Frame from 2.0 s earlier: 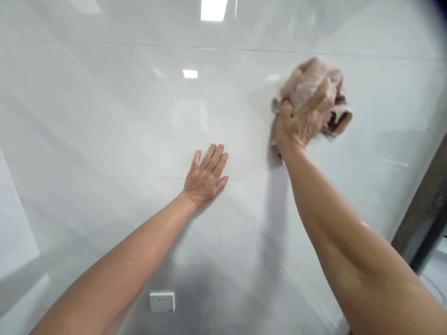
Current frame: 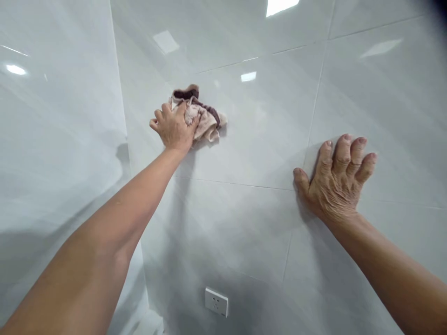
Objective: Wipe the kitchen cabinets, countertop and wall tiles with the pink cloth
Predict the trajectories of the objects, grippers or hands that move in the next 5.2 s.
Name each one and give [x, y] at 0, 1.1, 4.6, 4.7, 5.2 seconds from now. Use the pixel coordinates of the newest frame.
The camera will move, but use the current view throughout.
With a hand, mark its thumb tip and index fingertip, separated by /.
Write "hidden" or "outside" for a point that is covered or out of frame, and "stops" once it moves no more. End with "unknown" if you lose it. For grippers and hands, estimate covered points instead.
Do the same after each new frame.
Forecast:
pink cloth with maroon stripes: [196, 116] hidden [245, 267] [234, 270] [183, 252]

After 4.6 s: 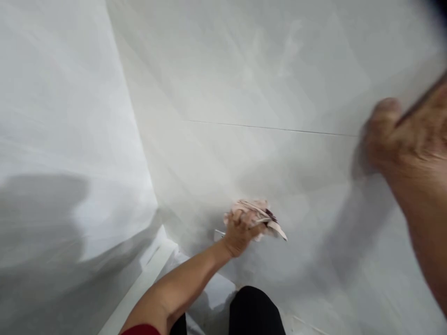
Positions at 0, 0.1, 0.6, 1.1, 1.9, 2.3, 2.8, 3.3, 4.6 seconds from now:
pink cloth with maroon stripes: [254, 216] [243, 218] [194, 202] [278, 249] [347, 206] outside [360, 193] outside outside
left hand: [258, 231]/[263, 228] [248, 226]/[250, 223] [199, 203]/[186, 196] [281, 259]/[290, 265] [352, 197]/[327, 185] [350, 179]/[329, 154] [302, 161]/[330, 133] [303, 160]/[332, 131] [307, 162]/[321, 137]

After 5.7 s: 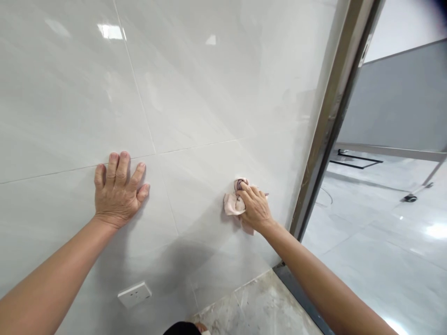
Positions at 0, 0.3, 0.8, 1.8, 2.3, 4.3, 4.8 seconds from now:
pink cloth with maroon stripes: [240, 203] [242, 194] [240, 206] [270, 166] [196, 259] [204, 257] [154, 161]
left hand: [148, 187]/[146, 164] [148, 187]/[145, 164] [148, 187]/[145, 164] [148, 187]/[146, 162] [149, 187]/[145, 163] [155, 189]/[149, 167] [148, 227]/[147, 206]
right hand: [238, 204]/[236, 193] [238, 197]/[238, 187] [240, 206]/[237, 197] [261, 167]/[277, 157] [197, 261]/[191, 252] [201, 250]/[205, 245] [149, 177]/[144, 159]

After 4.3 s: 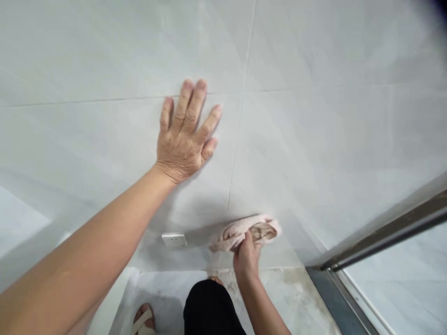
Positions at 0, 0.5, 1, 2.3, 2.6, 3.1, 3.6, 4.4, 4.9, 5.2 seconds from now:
pink cloth with maroon stripes: [246, 232] [235, 97] [293, 51] [146, 139] [147, 227] [132, 226] outside [230, 240] [178, 216] [232, 263]
left hand: [219, 143]/[217, 111] [200, 186]/[204, 162] [140, 215]/[141, 204] [112, 211]/[116, 196] [110, 230]/[113, 186] [132, 226]/[136, 205] [114, 230]/[129, 211] [84, 216]/[93, 209] [128, 204]/[125, 194] [159, 217]/[161, 209]
right hand: [245, 225]/[247, 220] [219, 123]/[221, 91] [255, 81]/[298, 27] [140, 159]/[131, 140] [137, 210]/[138, 180] [145, 285]/[117, 230] unknown

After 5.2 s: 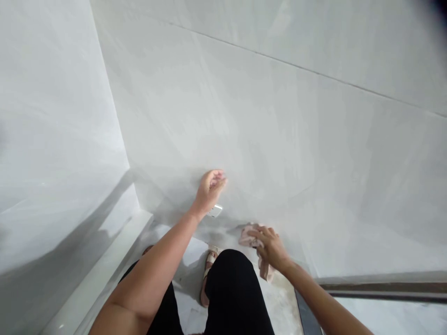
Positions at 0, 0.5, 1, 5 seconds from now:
pink cloth with maroon stripes: [255, 244] [255, 243] [228, 235] hidden
left hand: [227, 179]/[226, 174] [263, 246]/[252, 220] [230, 238]/[228, 218] [263, 163]/[280, 155]
right hand: [258, 241]/[247, 233] [257, 256]/[256, 238] [231, 239]/[231, 223] unknown

